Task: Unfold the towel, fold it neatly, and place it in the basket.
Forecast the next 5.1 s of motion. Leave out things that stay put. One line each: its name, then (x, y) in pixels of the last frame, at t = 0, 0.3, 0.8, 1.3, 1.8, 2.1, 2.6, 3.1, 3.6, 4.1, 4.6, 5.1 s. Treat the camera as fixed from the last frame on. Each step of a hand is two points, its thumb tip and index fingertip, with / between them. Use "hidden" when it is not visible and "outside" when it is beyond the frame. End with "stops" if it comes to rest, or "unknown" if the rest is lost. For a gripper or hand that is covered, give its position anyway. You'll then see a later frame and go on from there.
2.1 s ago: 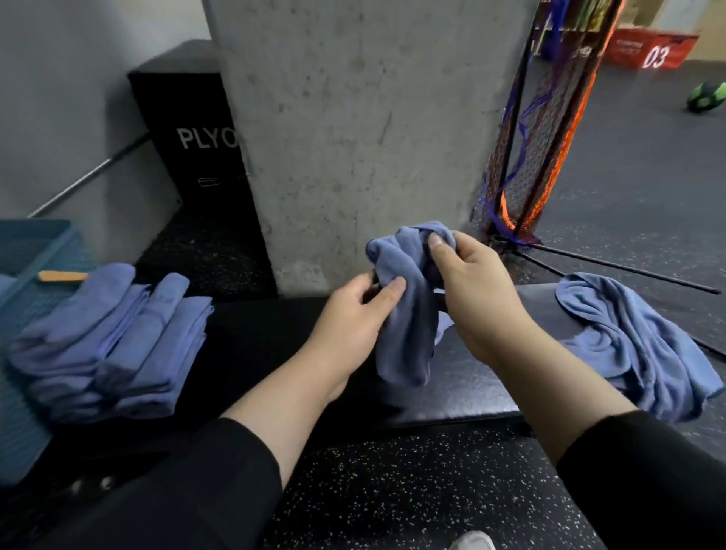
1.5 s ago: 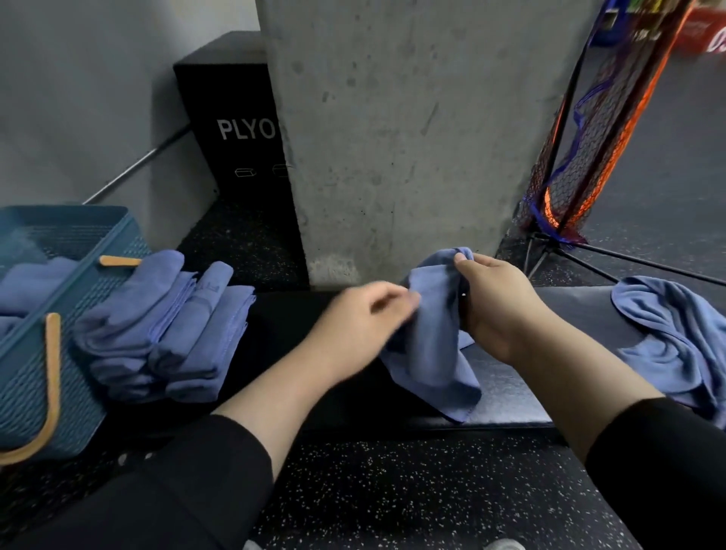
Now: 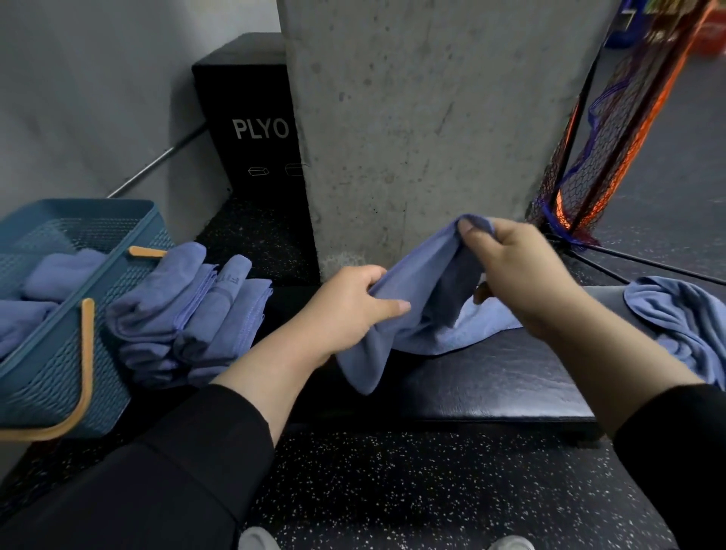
blue towel: (429, 297) (427, 272) (400, 308) (421, 155) (430, 180) (415, 293) (404, 360) (396, 333) (401, 352) (406, 389) (397, 350) (407, 386)
left hand: (409, 303)/(390, 306) (297, 255)/(305, 274) (278, 191)/(268, 225) (285, 34)/(310, 58) (262, 100)/(294, 98) (281, 251)/(298, 262) (318, 340)/(315, 362) (317, 293)/(311, 313) (337, 321)/(331, 334) (320, 389)/(315, 407) (333, 276)/(331, 295) (338, 341)/(333, 352)
right hand: (463, 218)/(458, 252) (541, 177)/(524, 209) (555, 172)/(533, 216) outside/(561, 22) (616, 102)/(590, 154) (549, 248)/(530, 277) (488, 333)/(493, 361) (464, 289)/(475, 315) (452, 318)/(474, 336) (486, 379)/(489, 408) (457, 283)/(462, 305) (461, 343)/(485, 363)

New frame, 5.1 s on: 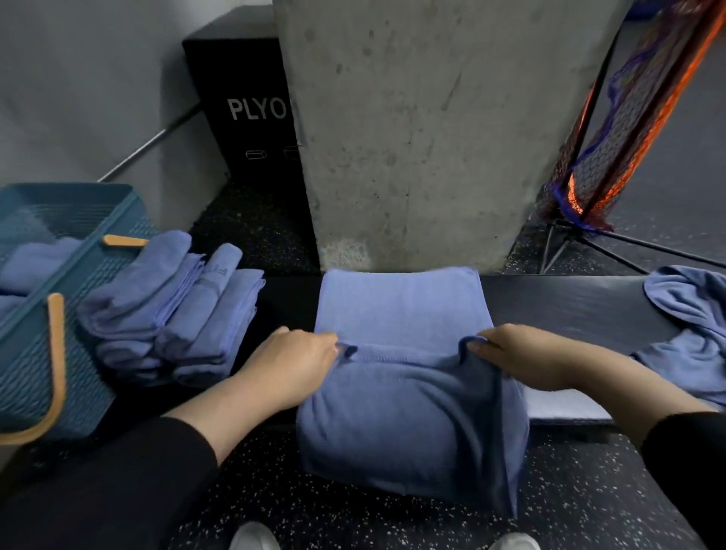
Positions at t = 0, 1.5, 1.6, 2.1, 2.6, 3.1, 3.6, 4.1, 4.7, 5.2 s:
blue towel: (408, 386) (406, 372) (404, 371) (404, 378) (406, 378) (402, 366) (400, 388) (439, 372) (412, 352) (412, 352)
left hand: (334, 337)/(329, 348) (317, 276)/(311, 295) (315, 272)/(310, 291) (325, 288)/(337, 279) (328, 308)/(323, 304) (272, 289)/(217, 293) (76, 189)/(20, 237) (187, 208)/(223, 246) (354, 235)/(350, 217) (367, 341)/(364, 306)
right hand: (467, 339)/(493, 361) (489, 275)/(491, 294) (486, 275)/(490, 295) (469, 301)/(472, 291) (487, 316)/(481, 309) (559, 291)/(601, 289) outside outside (482, 246)/(501, 220) (447, 346)/(446, 310)

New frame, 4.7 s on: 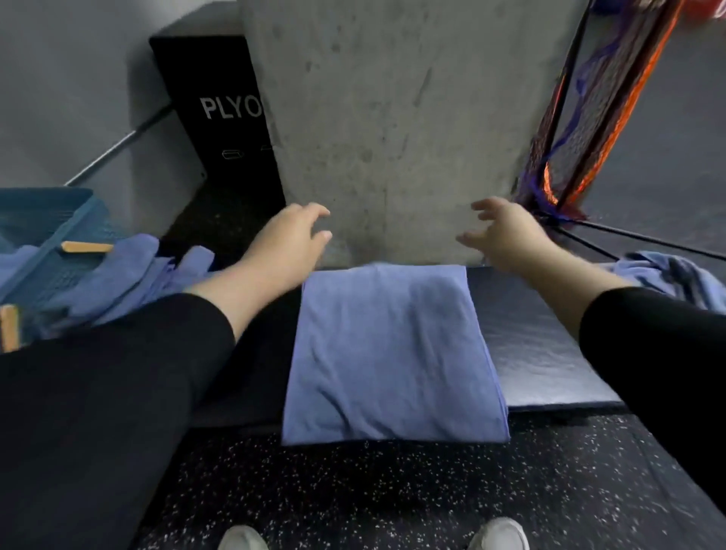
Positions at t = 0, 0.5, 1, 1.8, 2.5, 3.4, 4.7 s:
blue towel: (391, 354) (391, 354) (391, 354) (392, 357) (393, 364) (376, 334) (376, 334)
left hand: (326, 233)/(323, 215) (344, 339)/(341, 304) (342, 417)/(329, 387) (279, 398)/(264, 406) (289, 309)/(286, 308) (323, 354)/(323, 339) (360, 429)/(353, 374)
right hand: (454, 240)/(473, 213) (422, 340)/(423, 305) (442, 402)/(453, 384) (519, 358)/(521, 376) (455, 295)/(465, 293) (403, 318)/(401, 288) (424, 384)/(419, 370)

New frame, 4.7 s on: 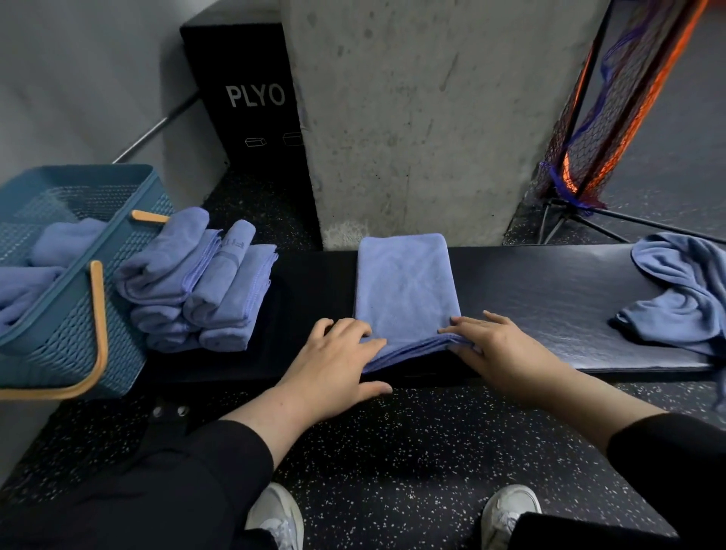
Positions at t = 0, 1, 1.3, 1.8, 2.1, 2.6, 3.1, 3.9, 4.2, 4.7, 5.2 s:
blue towel: (406, 301) (411, 313) (406, 315) (406, 315) (412, 314) (415, 309) (399, 308) (372, 299) (352, 302) (299, 282) (283, 288)
left hand: (393, 382)/(385, 336) (363, 256)/(350, 246) (394, 314)/(397, 291) (383, 326)/(375, 295) (388, 359)/(382, 313) (381, 298)/(369, 298) (378, 304)/(385, 282) (354, 259)/(338, 241) (343, 290)/(330, 277) (257, 315)/(283, 305) (254, 332)/(271, 325)
right hand: (452, 344)/(445, 334) (450, 267)/(458, 281) (421, 294)/(418, 285) (434, 348)/(422, 309) (454, 331)/(447, 321) (445, 302)/(451, 286) (409, 326)/(407, 289) (385, 283)/(375, 282) (341, 292)/(344, 296) (300, 268)/(309, 279) (290, 294)/(311, 302)

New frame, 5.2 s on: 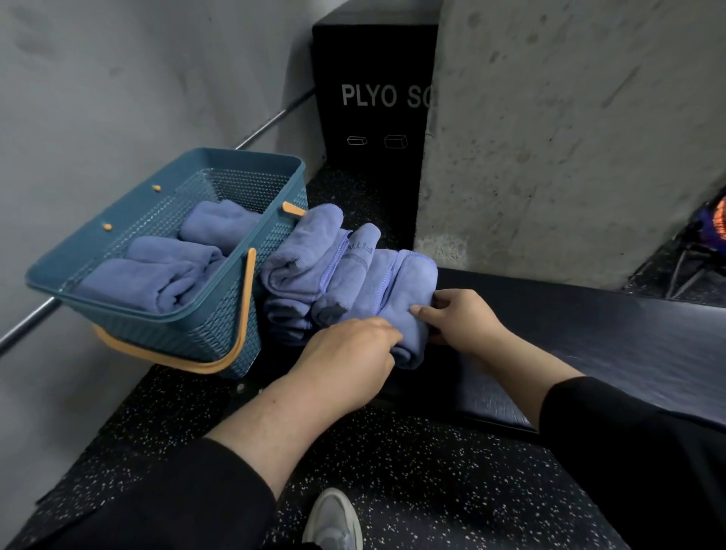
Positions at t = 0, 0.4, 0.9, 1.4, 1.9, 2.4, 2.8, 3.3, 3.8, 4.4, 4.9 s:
blue towel: outside outside outside outside outside (678, 371) (648, 357) (659, 349) (679, 340) outside hidden
left hand: (383, 348)/(396, 342) (481, 302)/(493, 289) (683, 355)/(674, 347) (707, 374)/(696, 367) (680, 367)/(677, 318) (564, 275)/(565, 287) (585, 279)/(581, 250) (578, 272)/(581, 288) (508, 224)/(529, 231) (636, 10)/(586, 87) unknown
right hand: (411, 310)/(429, 322) (526, 298)/(520, 304) outside outside (690, 367)/(671, 346) (646, 335)/(632, 330) (638, 272)/(623, 288) (671, 249)/(659, 270) outside outside unknown

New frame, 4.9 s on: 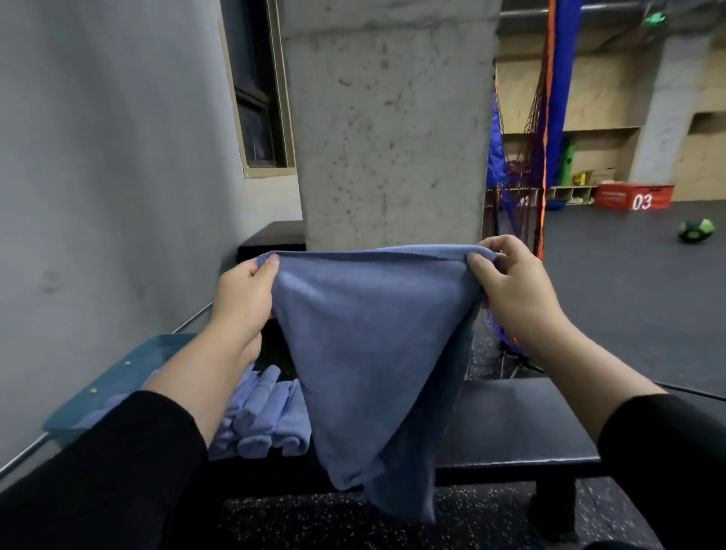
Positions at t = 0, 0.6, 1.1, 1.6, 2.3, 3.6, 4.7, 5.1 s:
blue towel: (377, 363) (387, 397) (399, 408) (403, 437) (413, 440) (396, 427) stops
left hand: (274, 256)/(284, 273) (302, 280)/(292, 308) (362, 365)/(363, 354) (374, 429)/(363, 406) (393, 419)/(388, 399) (351, 476)/(359, 470) (360, 424)/(354, 434) (351, 388)/(348, 401)
right hand: (473, 255)/(476, 253) (471, 274)/(464, 294) (414, 352)/(423, 335) (428, 417)/(427, 398) (444, 397)/(451, 388) (465, 443)/(468, 449) (447, 387)/(454, 406) (423, 387)/(431, 402)

